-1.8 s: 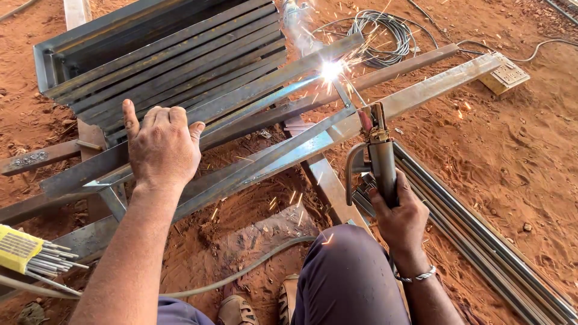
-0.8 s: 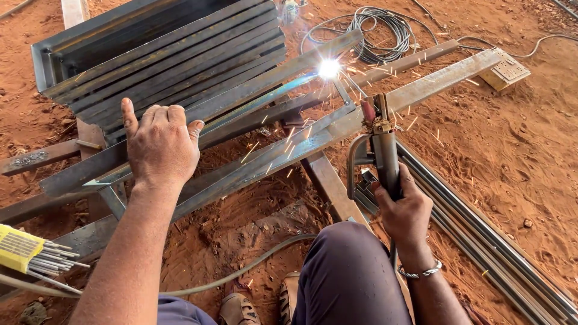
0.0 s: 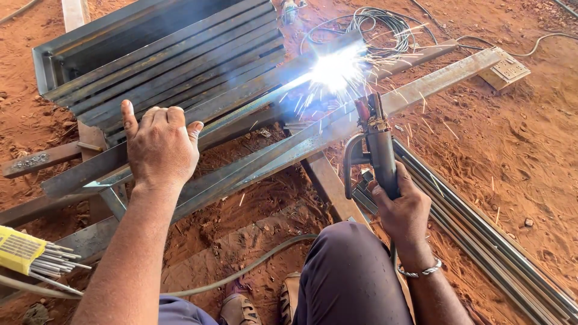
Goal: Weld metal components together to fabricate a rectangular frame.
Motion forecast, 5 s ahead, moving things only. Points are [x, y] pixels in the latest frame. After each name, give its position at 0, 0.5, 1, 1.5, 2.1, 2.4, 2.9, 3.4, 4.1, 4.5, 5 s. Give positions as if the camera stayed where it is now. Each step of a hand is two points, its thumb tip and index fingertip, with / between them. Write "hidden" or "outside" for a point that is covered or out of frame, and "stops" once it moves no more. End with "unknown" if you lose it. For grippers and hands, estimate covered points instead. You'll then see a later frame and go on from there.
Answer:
electrode holder with welding rod: [379, 149] [394, 150] [382, 148] [374, 149] [373, 150] [398, 164] [363, 168] [279, 235] [266, 226] [267, 215] [262, 223]
left hand: [200, 123]/[177, 116] [198, 122]/[176, 117] [198, 122]/[175, 117] [198, 123]/[175, 118] [199, 124]/[175, 118] [196, 117]/[178, 112] [180, 98]/[189, 134] [95, 95]/[169, 99] [107, 102]/[169, 100] stops
right hand: [374, 186]/[390, 159] [381, 186]/[396, 165] [372, 181]/[389, 160] [364, 183]/[386, 160] [364, 184]/[386, 163] [387, 199]/[399, 179] [379, 187]/[375, 158] [306, 239]/[294, 207] [296, 230]/[284, 204] [294, 226]/[281, 196] [295, 228]/[274, 199]

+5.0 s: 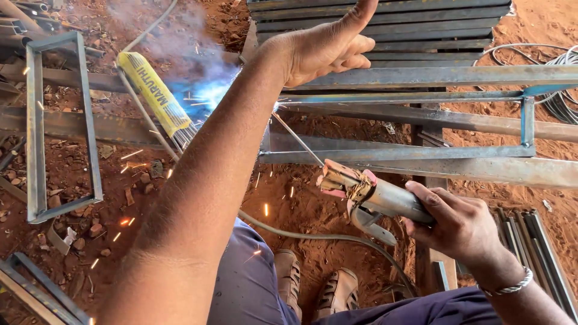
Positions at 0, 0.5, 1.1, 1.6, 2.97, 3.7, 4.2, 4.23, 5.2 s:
electrode holder with welding rod: [379, 196] [383, 186] [380, 189] [379, 187] [416, 231] [388, 227] [387, 225] stops
welded angle-iron frame assembly: [396, 112] [395, 110] [394, 110] [393, 111] [386, 114] stops
left hand: [359, 9]/[363, 37] [358, 7]/[361, 36] [357, 9]/[360, 35] [357, 8]/[361, 38] [354, 24]/[360, 31] [355, 27]/[364, 27] [346, 21]/[354, 36] [346, 22]/[353, 39] [351, 26]/[356, 38]
right hand: [407, 219]/[409, 182] [409, 214]/[413, 175] [407, 217]/[407, 176] [404, 218]/[406, 175] [437, 252]/[442, 212] [416, 250]/[416, 208] stops

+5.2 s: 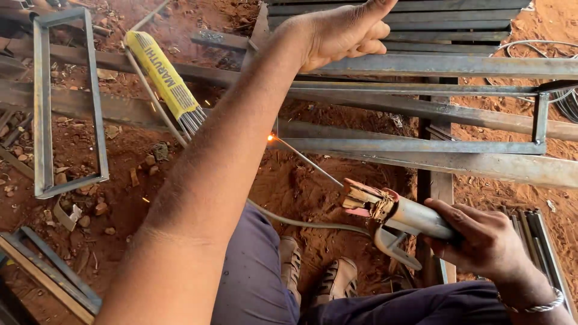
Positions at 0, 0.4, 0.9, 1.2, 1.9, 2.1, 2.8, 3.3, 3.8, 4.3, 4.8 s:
electrode holder with welding rod: [400, 213] [398, 214] [410, 212] [400, 214] outside outside outside outside outside outside outside
welded angle-iron frame assembly: [406, 103] [407, 104] [412, 102] [409, 103] [424, 108] [421, 99] [426, 101] [429, 104] [427, 102] [424, 100] [421, 101]
left hand: [384, 3]/[380, 20] outside/[381, 26] outside/[385, 18] outside/[384, 22] [404, 3]/[391, 28] [402, 53]/[390, 39] [381, 63]/[375, 50] [385, 65]/[384, 46] [384, 63]/[383, 45] [380, 61]/[377, 47] [376, 64]/[374, 47]
right hand: [426, 240]/[429, 198] [429, 241]/[429, 201] [433, 237]/[439, 197] [430, 241]/[432, 200] [558, 280]/outside outside outside outside [574, 303]/outside [572, 303]/outside [569, 301]/outside

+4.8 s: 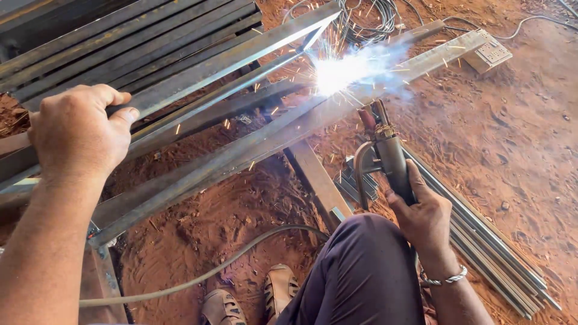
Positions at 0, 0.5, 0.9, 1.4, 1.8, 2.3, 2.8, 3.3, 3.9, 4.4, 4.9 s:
electrode holder with welding rod: [388, 154] [389, 154] [385, 156] [394, 155] [422, 189] [449, 270] [445, 280] [443, 279] [437, 279] stops
welded angle-iron frame assembly: [203, 119] [204, 118] [203, 123] [186, 128] [196, 118] [203, 110] [193, 108] [194, 119] [201, 128] [192, 132] [196, 135]
left hand: [136, 113]/[123, 100] [137, 112]/[124, 101] [139, 115]/[126, 104] [134, 117]/[125, 105] [133, 116]/[124, 106] [119, 109]/[109, 98] [126, 108]/[111, 97] [143, 117]/[120, 104] [151, 126]/[139, 123] [161, 131]/[131, 137] [164, 135]/[129, 134]
right hand: [387, 192]/[412, 161] [388, 191]/[413, 160] [385, 195]/[408, 162] [387, 193]/[412, 167] [418, 212]/[416, 207] [441, 277]/[436, 277] [436, 287]/[443, 298] [267, 146]/[270, 106] [209, 139]/[202, 77] [234, 129]/[242, 78] [293, 122]/[293, 132]

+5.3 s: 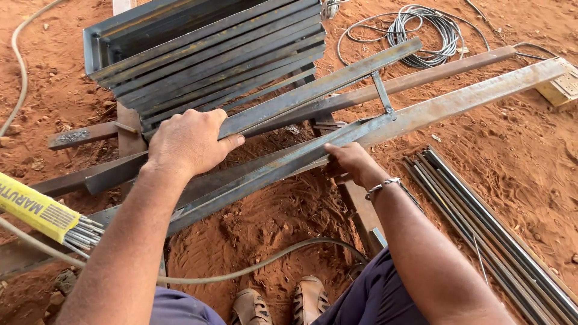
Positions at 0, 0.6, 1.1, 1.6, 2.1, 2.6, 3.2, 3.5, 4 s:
welded angle-iron frame assembly: [269, 140] [264, 143] [265, 143] [272, 142] [274, 143] [270, 144] [279, 158] [264, 150] [262, 137]
left hand: [244, 141]/[221, 129] [242, 148]/[221, 131] [244, 149]/[221, 126] [246, 154]/[232, 132] [248, 148]/[231, 129] [263, 148]/[230, 138] [257, 157]/[242, 159] [217, 123]/[206, 127] [236, 148]/[213, 133]
right hand: [329, 141]/[328, 156] [324, 128]/[316, 137] [327, 140]/[323, 153] [333, 137]/[322, 147] [326, 147]/[323, 158] [308, 141]/[299, 150] [320, 122]/[308, 131] [299, 102]/[290, 116] [280, 127]/[282, 127]

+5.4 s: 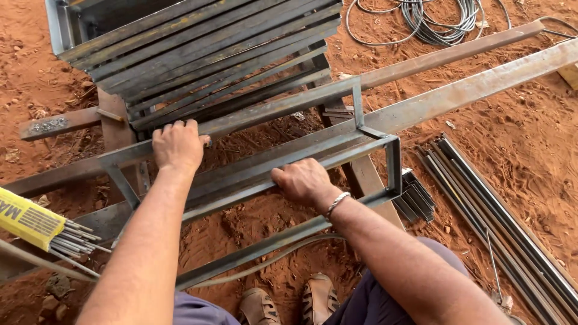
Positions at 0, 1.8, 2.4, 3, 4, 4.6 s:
electrode holder with welding rod: [505, 307] [528, 314] [461, 148] [431, 138] [436, 144] [433, 143]
left hand: [212, 139]/[191, 131] [236, 177]/[226, 171] [238, 177]/[230, 173] [240, 178]/[234, 173] [236, 175]/[239, 167] [237, 178]/[238, 171]
right hand: [272, 182]/[287, 182] outside/[571, 313] [447, 167]/[472, 132] [442, 143]/[432, 124] [441, 154]/[441, 129] [438, 158]/[439, 133]

